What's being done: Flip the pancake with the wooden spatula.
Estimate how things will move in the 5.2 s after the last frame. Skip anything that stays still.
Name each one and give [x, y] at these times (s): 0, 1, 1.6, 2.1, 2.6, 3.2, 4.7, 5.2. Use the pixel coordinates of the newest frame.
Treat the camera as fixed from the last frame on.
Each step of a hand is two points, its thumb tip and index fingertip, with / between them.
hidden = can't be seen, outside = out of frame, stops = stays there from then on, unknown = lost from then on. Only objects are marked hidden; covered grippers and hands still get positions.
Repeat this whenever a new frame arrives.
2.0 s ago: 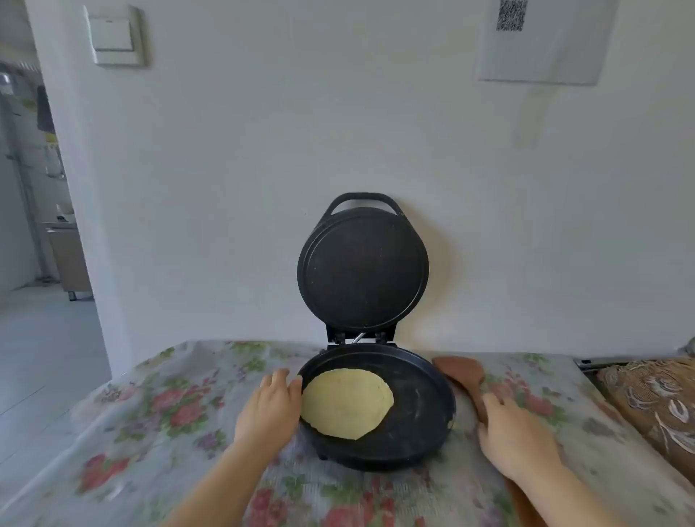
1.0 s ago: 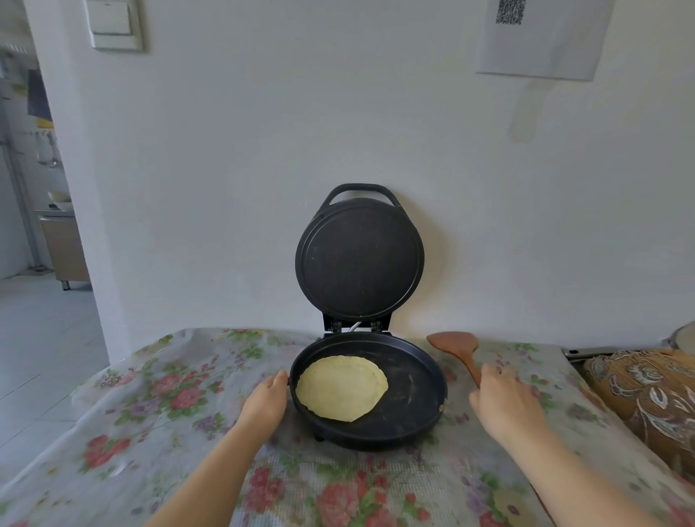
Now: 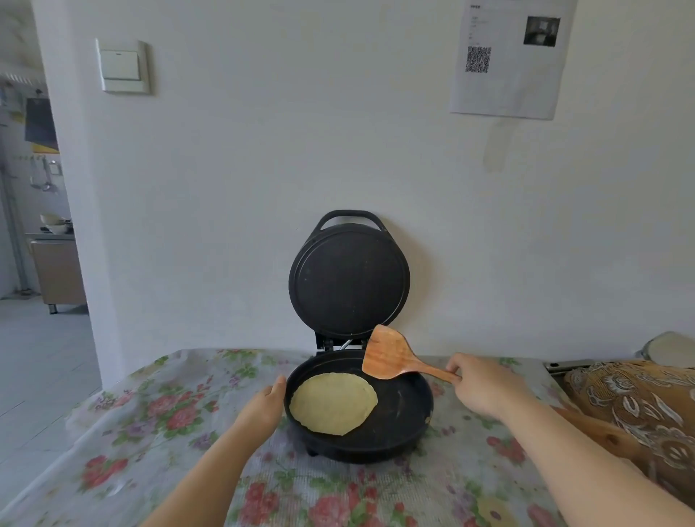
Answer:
wooden spatula: [424, 367] [416, 397] [397, 405] [387, 406] [384, 405] [393, 403] [385, 381] [397, 392]
pale yellow pancake: [333, 403] [332, 403] [331, 403] [328, 402] [326, 399] [331, 397] [330, 347] [351, 398]
left hand: [280, 375]/[280, 386] [281, 384]/[284, 400] [293, 393]/[289, 419] [293, 396]/[283, 422] [293, 393]/[291, 420] [280, 386]/[283, 415] [274, 390]/[284, 405] [271, 388]/[282, 401]
right hand: [457, 375]/[445, 375] [467, 396]/[442, 398] [441, 402]/[419, 402] [423, 403]/[404, 402] [411, 411]/[401, 406] [419, 413]/[416, 413] [424, 404]/[416, 405] [428, 406]/[420, 426]

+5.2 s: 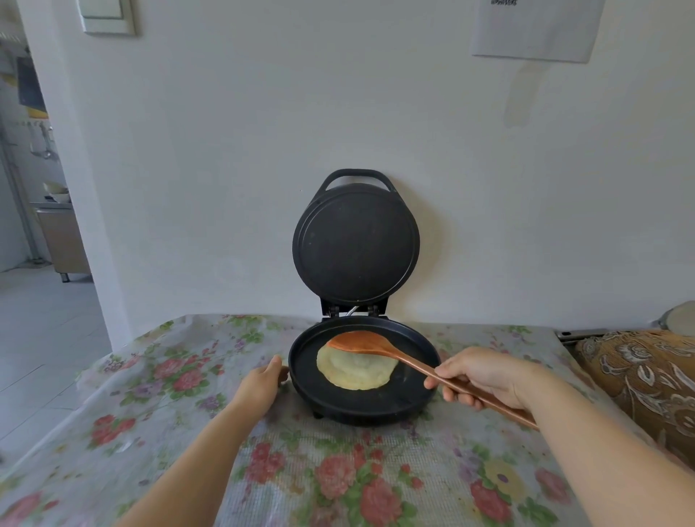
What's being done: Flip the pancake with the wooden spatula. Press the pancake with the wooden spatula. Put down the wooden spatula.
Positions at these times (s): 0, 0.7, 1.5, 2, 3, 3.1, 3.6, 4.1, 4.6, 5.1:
wooden spatula: [404, 358] [401, 351] [413, 347] [426, 347] [412, 332] [409, 318] [469, 277] [466, 342] [462, 360] [460, 366]
left hand: [276, 352]/[288, 365] [279, 355]/[286, 368] [282, 355]/[287, 366] [282, 355]/[291, 369] [284, 353]/[294, 374] [281, 351]/[291, 364] [281, 349]/[292, 370] [280, 348]/[285, 380] [282, 350]/[285, 381] [282, 349]/[290, 376]
right hand: [437, 372]/[428, 391] [424, 374]/[424, 383] [437, 354]/[440, 361] [454, 353]/[453, 361] [435, 344]/[435, 353] [435, 335]/[435, 345] [480, 300]/[470, 302] [481, 365]/[471, 363] [471, 387]/[466, 378] [470, 386]/[473, 392]

